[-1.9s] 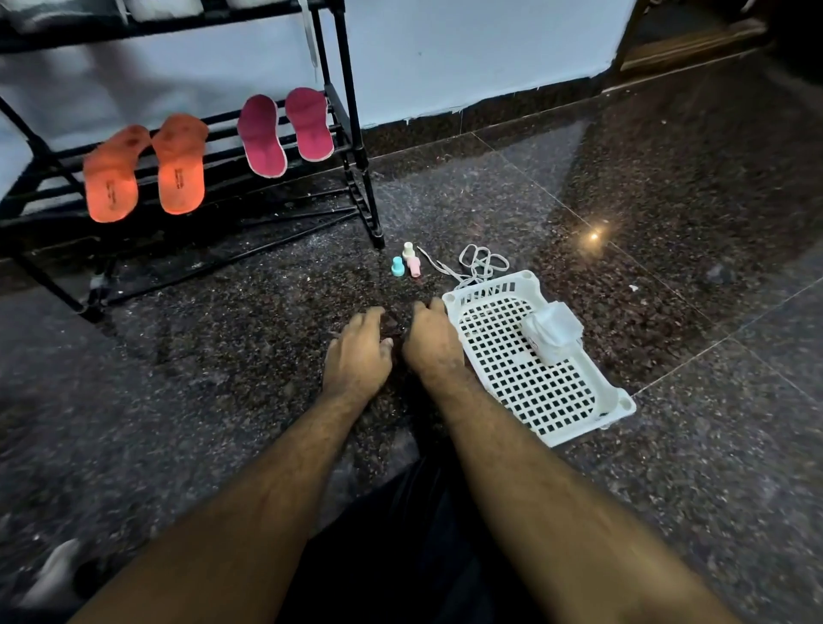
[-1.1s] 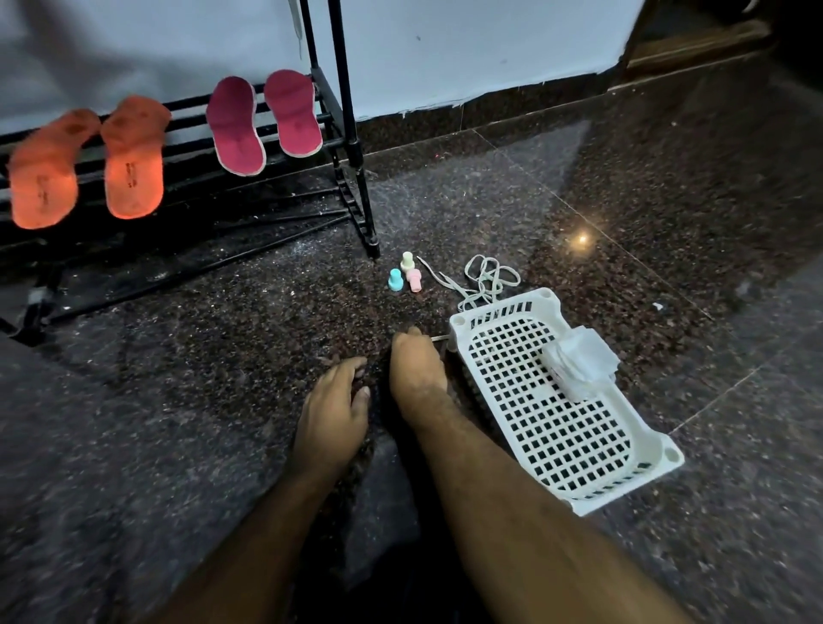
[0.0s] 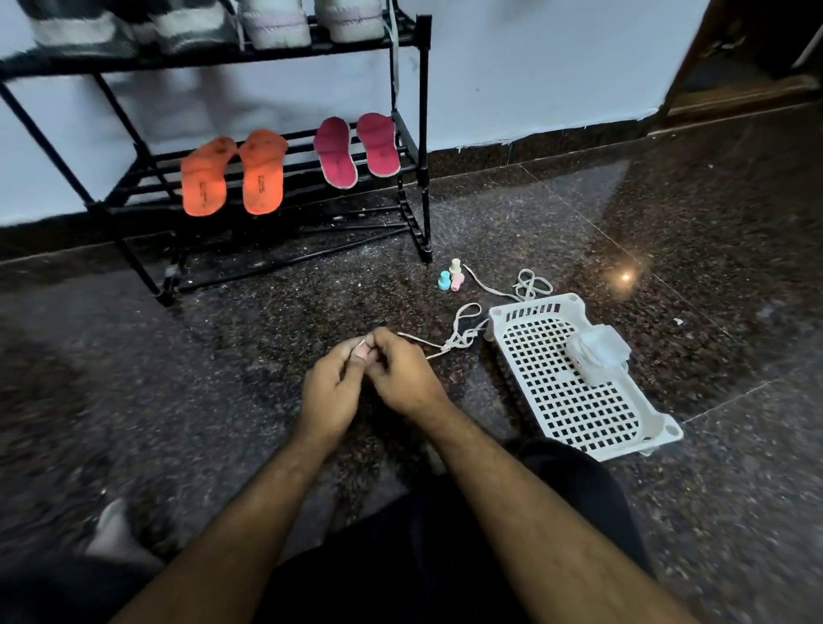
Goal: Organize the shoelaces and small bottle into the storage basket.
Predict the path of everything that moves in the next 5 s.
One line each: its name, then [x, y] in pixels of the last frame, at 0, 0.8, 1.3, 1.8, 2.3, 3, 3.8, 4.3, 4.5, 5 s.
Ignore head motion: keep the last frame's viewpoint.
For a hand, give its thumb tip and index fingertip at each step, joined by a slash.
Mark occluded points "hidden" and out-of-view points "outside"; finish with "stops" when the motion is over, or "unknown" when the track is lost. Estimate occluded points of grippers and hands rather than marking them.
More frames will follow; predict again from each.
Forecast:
white flat shoelace: [453, 336] [328, 404] [302, 342] [323, 351] [345, 389] [336, 365] [307, 340] [317, 346] [310, 343] [307, 352]
left hand: [364, 352]/[373, 341] [306, 313]/[320, 325] [292, 328]/[310, 326] [292, 316]/[313, 331] [300, 329]/[318, 327] [321, 335]/[337, 352] [279, 309]/[306, 305] [302, 319]/[323, 324] [290, 309]/[313, 315] [282, 305]/[302, 313]
right hand: [365, 358]/[367, 359] [321, 332]/[325, 359] [304, 351]/[302, 375] [325, 351]/[332, 373] [323, 325]/[318, 354] [332, 320]/[339, 356] [314, 356]/[322, 377] [324, 354]/[338, 358] [325, 360]/[349, 373] [337, 361]/[334, 366]

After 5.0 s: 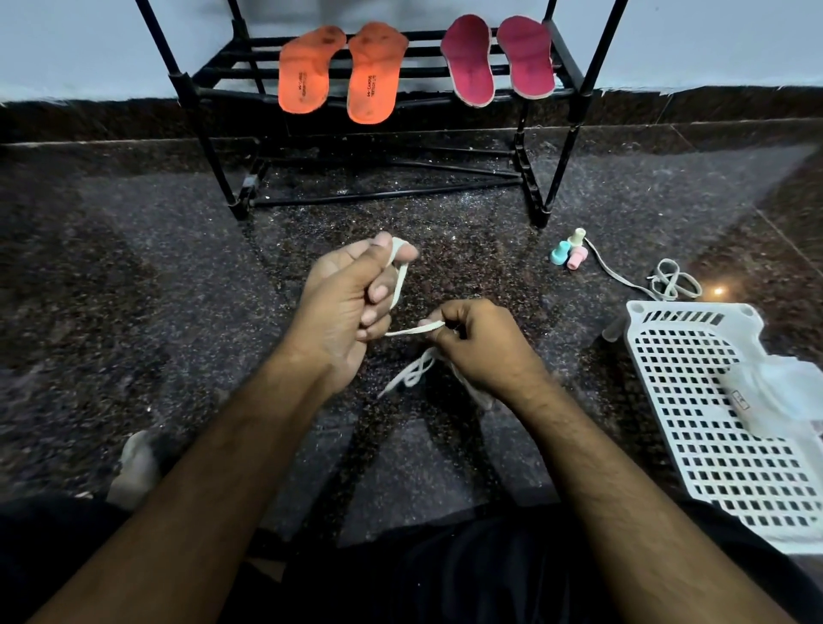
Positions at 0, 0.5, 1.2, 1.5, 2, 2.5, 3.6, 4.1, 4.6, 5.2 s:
white flat shoelace: [401, 309] [431, 306] [448, 325] [384, 283] [392, 294] [384, 265] [402, 280] [387, 271] [404, 273] [423, 309]
left hand: [387, 241]/[411, 258] [417, 287]/[423, 304] [426, 297]/[430, 321] [377, 261]/[395, 267] [369, 231]/[423, 286] [400, 259]/[414, 272] [407, 256]/[421, 253] [385, 240]/[406, 236] [412, 253]/[429, 251] [424, 260]/[453, 300]
right hand: [429, 327]/[424, 333] [448, 300]/[457, 323] [457, 284]/[449, 307] [405, 315]/[396, 349] [418, 291]/[422, 339] [416, 297]/[418, 336] [388, 326]/[402, 304] [395, 332]/[406, 345] [415, 300]/[423, 338] [459, 259]/[444, 295]

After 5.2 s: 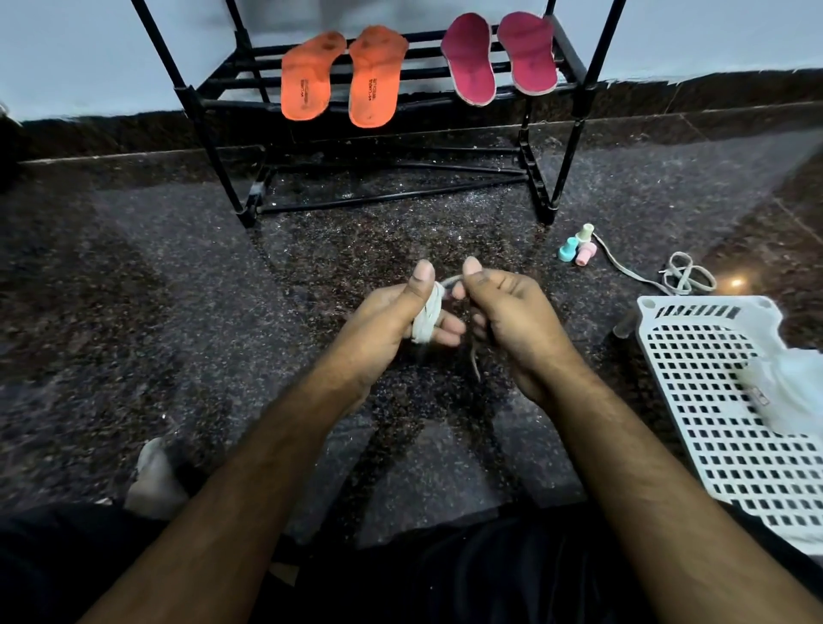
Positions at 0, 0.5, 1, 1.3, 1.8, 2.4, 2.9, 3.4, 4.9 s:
white flat shoelace: [428, 311] [387, 268] [421, 295] [396, 277] [369, 266] [402, 269] [395, 267] [392, 266] [436, 312]
left hand: [427, 263]/[458, 301] [358, 226]/[408, 254] [420, 262]/[450, 295] [395, 254]/[411, 254] [388, 262]/[385, 249] [419, 274]/[424, 259] [417, 275]/[422, 255] [416, 274]/[419, 257] [423, 279]/[441, 297]
right hand: [463, 260]/[448, 296] [424, 293]/[431, 344] [449, 273]/[437, 298] [420, 292]/[410, 325] [405, 309]/[409, 340] [418, 292]/[420, 296] [422, 291]/[417, 297] [418, 283]/[409, 298] [446, 278]/[440, 292]

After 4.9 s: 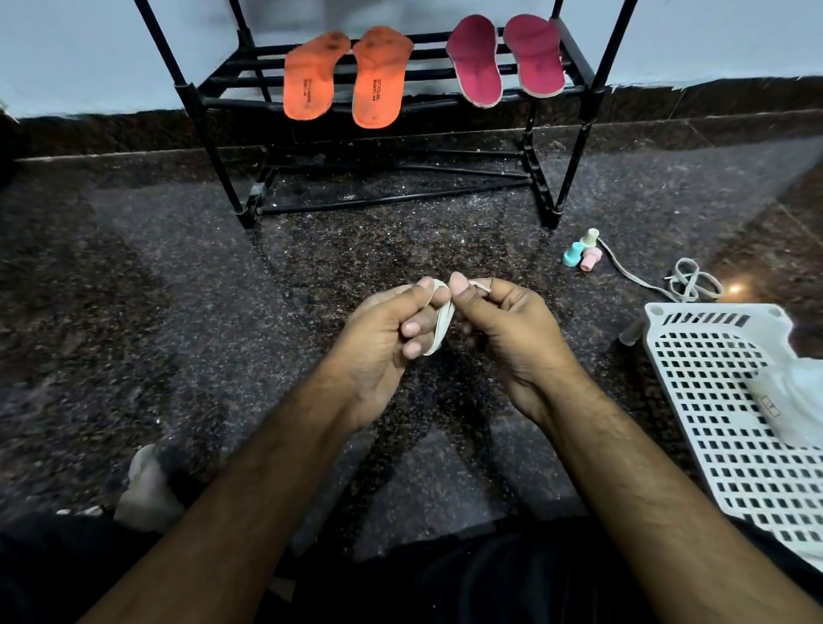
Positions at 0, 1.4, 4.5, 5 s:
white flat shoelace: [441, 318] [426, 328] hidden hidden
left hand: [428, 283]/[447, 302] [432, 284]/[436, 314] [655, 293]/[670, 267] [639, 288]/[631, 281]
right hand: [452, 282]/[445, 296] [434, 317]/[429, 308] unknown

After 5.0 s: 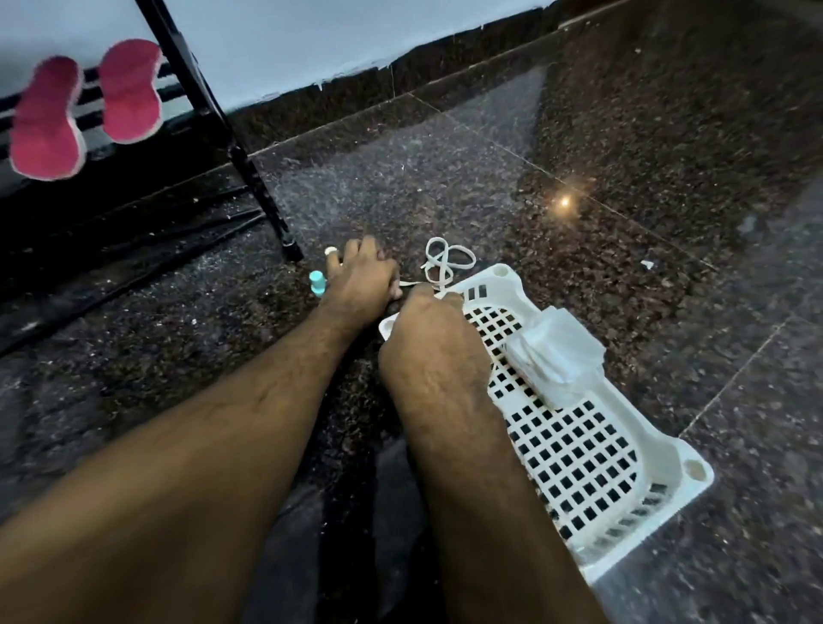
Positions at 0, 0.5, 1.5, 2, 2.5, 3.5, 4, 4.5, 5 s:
white flat shoelace: [442, 262] [436, 258] [45, 468] [155, 540] outside [50, 532] outside outside outside
left hand: [399, 290]/[392, 284] [380, 269]/[386, 250] [0, 556]/[67, 593] outside outside outside outside/[28, 553] outside outside

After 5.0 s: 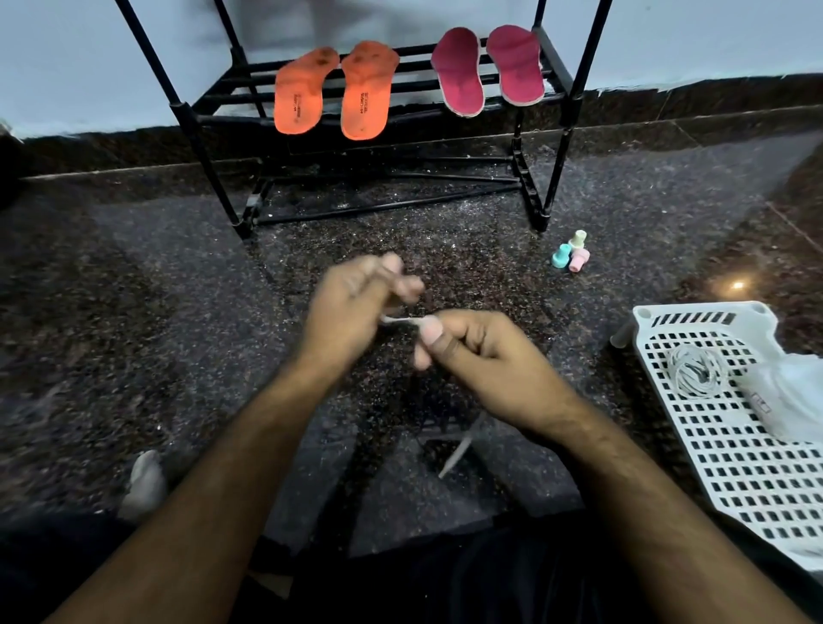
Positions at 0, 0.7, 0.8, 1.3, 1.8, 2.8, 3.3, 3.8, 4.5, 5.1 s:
white flat shoelace: [406, 320] [393, 296] [397, 305] [424, 315] [415, 312] [425, 325] [429, 300] [494, 283] [757, 411] [731, 434]
left hand: [391, 260]/[404, 293] [364, 243]/[392, 260] [379, 244]/[411, 277] [398, 251]/[396, 317] [379, 249]/[387, 310] [405, 258]/[403, 321] [428, 267]/[419, 290] [468, 244]/[477, 273] [768, 384]/[733, 403] [724, 406]/[707, 393]
right hand: [422, 322]/[419, 365] [419, 330]/[423, 361] [410, 338]/[416, 361] [448, 299]/[456, 319] [440, 313]/[436, 326] [434, 314]/[432, 320] [442, 306]/[429, 304] [511, 285]/[504, 301] [794, 423]/[777, 450] [768, 445]/[780, 454]

